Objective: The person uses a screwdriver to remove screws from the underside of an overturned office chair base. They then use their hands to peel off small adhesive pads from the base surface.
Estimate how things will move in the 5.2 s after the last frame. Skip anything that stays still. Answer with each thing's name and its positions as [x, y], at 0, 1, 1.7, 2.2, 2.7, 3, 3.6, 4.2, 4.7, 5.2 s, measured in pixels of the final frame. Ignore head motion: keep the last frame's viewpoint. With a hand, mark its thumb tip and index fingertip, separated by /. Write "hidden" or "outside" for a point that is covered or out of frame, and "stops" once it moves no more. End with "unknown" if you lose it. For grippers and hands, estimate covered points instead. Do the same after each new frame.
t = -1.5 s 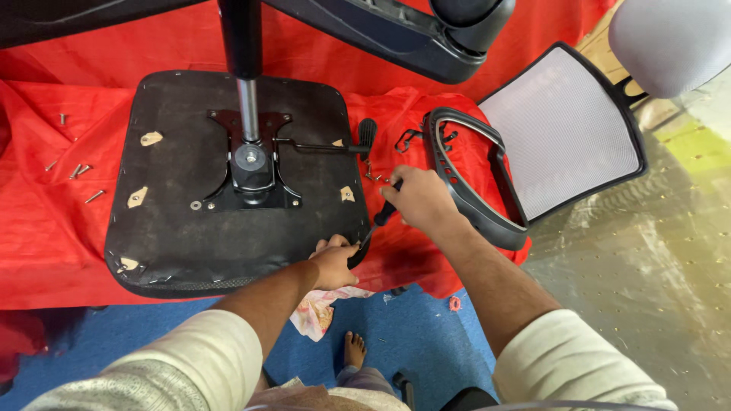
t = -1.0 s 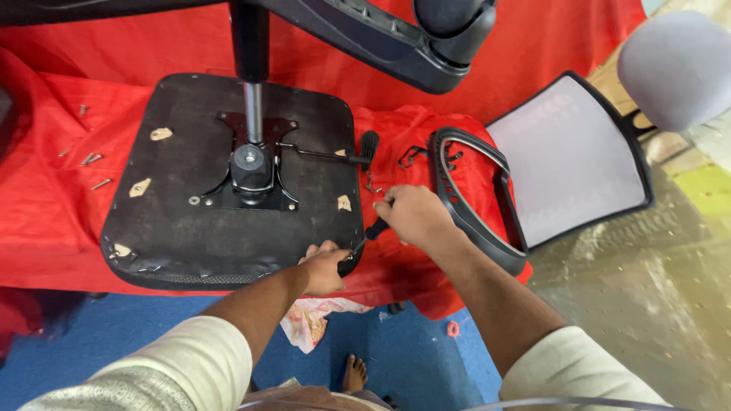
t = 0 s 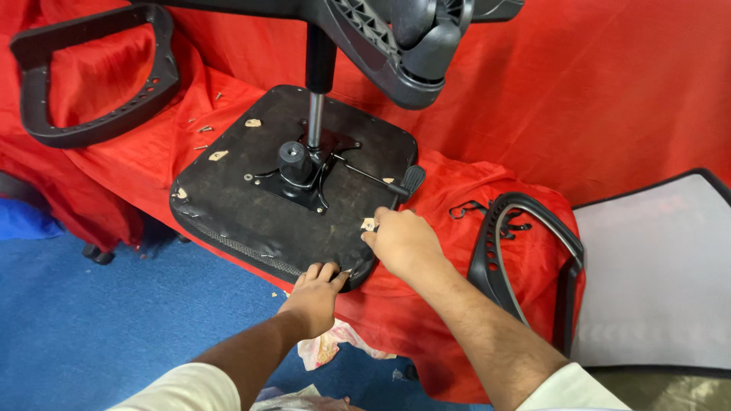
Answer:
left hand: [321, 309]/[346, 273] [306, 308]/[335, 277] [296, 306]/[327, 282] [294, 306]/[327, 279] [296, 307]/[332, 281] [301, 309]/[333, 275] [311, 310]/[334, 272] [309, 309]/[334, 277] stops
right hand: [368, 239]/[382, 229] [364, 250]/[372, 232] [356, 245]/[371, 236] [359, 245]/[372, 232] [366, 247]/[374, 233] [353, 234]/[375, 232] [357, 227]/[369, 211] [363, 230]/[369, 216] [357, 237]/[362, 219] [352, 243]/[368, 215]

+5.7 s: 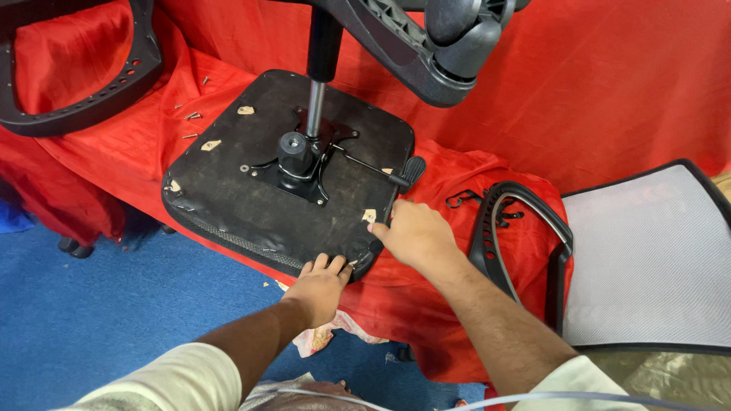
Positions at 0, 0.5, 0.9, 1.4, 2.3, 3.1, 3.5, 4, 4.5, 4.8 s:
right hand: [377, 232]/[397, 226] [386, 226]/[408, 234] [378, 231]/[389, 219] [386, 240]/[389, 217] [373, 221]/[393, 217] [376, 224]/[389, 200] [377, 223]/[396, 223] [380, 222]/[392, 217] [382, 224]/[389, 214] [381, 220]/[403, 212]

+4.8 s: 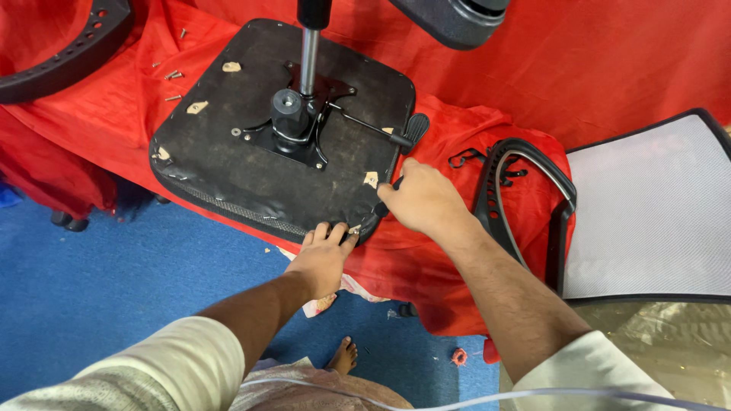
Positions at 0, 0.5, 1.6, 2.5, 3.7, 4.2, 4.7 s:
left hand: [334, 274]/[354, 233] [329, 266]/[347, 235] [330, 264]/[354, 229] [328, 268]/[354, 239] [324, 273]/[348, 243] [329, 269]/[350, 248] [326, 276]/[352, 240]
right hand: [386, 188]/[409, 180] [393, 186]/[412, 183] [378, 198]/[394, 190] [386, 190]/[401, 192] [370, 193]/[387, 191] [381, 196]/[400, 201] [382, 198]/[395, 191]

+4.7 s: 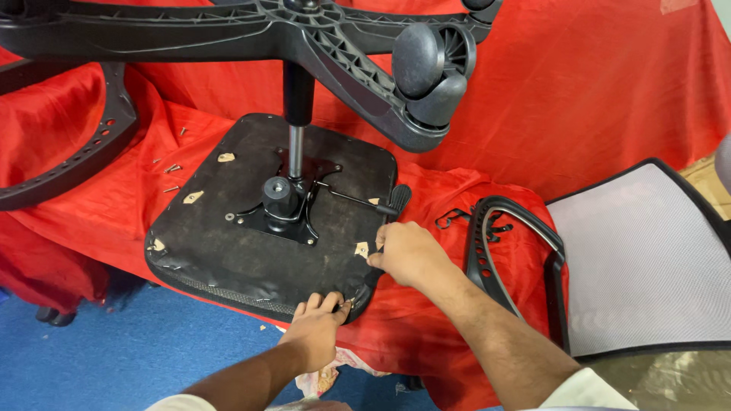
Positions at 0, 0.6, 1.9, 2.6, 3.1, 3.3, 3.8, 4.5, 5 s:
left hand: [324, 344]/[348, 303] [324, 339]/[348, 307] [322, 337]/[345, 302] [323, 336]/[347, 302] [325, 336]/[347, 304] [325, 338]/[347, 304] [326, 333]/[349, 301] [331, 329]/[355, 298] [337, 324]/[356, 297]
right hand: [372, 261]/[385, 252] [372, 270]/[379, 251] [367, 259]/[385, 259] [364, 254]/[385, 253] [360, 261]/[377, 256] [363, 267]/[378, 252] [367, 270]/[384, 258] [368, 265]/[369, 239] [373, 261]/[373, 234]

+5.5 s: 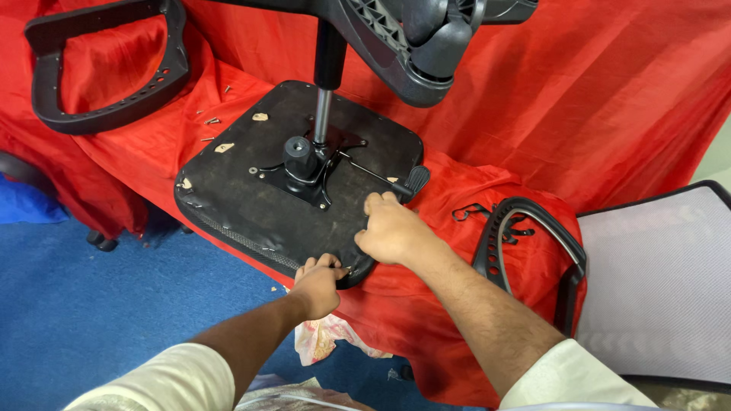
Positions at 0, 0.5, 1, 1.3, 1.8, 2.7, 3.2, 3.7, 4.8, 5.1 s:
black-handled screwdriver: [364, 257] [364, 259] [368, 246] [364, 239] [365, 237] [366, 235] [358, 241] [355, 244] [341, 252] [342, 246]
left hand: [326, 293]/[349, 273] [326, 297]/[349, 269] [328, 295]/[344, 259] [330, 293]/[346, 261] [331, 299]/[344, 260] [333, 296]/[345, 267] [324, 296]/[342, 264] [336, 272]/[344, 256] [355, 264]/[356, 248] [345, 260]/[350, 252]
right hand: [359, 234]/[369, 209] [358, 232]/[381, 219] [369, 238]/[383, 220] [362, 230]/[371, 215] [363, 217]/[372, 210] [361, 216]/[367, 205] [354, 226]/[364, 209] [356, 228]/[368, 220] [345, 232]/[357, 229] [336, 235]/[343, 215]

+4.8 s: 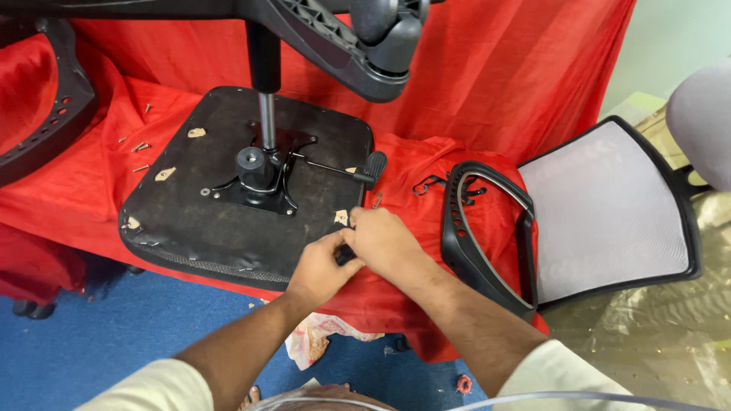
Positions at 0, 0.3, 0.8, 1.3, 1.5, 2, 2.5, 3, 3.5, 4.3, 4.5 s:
black-handled screwdriver: [345, 251] [344, 245] [346, 239] [355, 242] [354, 249] [354, 250] [356, 247] [354, 244] [355, 240] [357, 231] [355, 222]
left hand: [362, 259]/[358, 243] [349, 257]/[350, 249] [357, 248]/[352, 244] [364, 252]/[356, 242] [370, 254]/[368, 242] [365, 254]/[366, 245] [367, 255]/[367, 244] [370, 250]/[361, 239] [360, 250]/[363, 235] stops
right hand: [344, 230]/[354, 224] [339, 236]/[340, 215] [347, 233]/[347, 216] [356, 237]/[353, 207] [352, 238]/[369, 230] [355, 239]/[365, 227] [353, 239]/[371, 228] [355, 239]/[358, 224] [350, 234]/[360, 218] [346, 224]/[377, 212] [356, 229]/[353, 210]

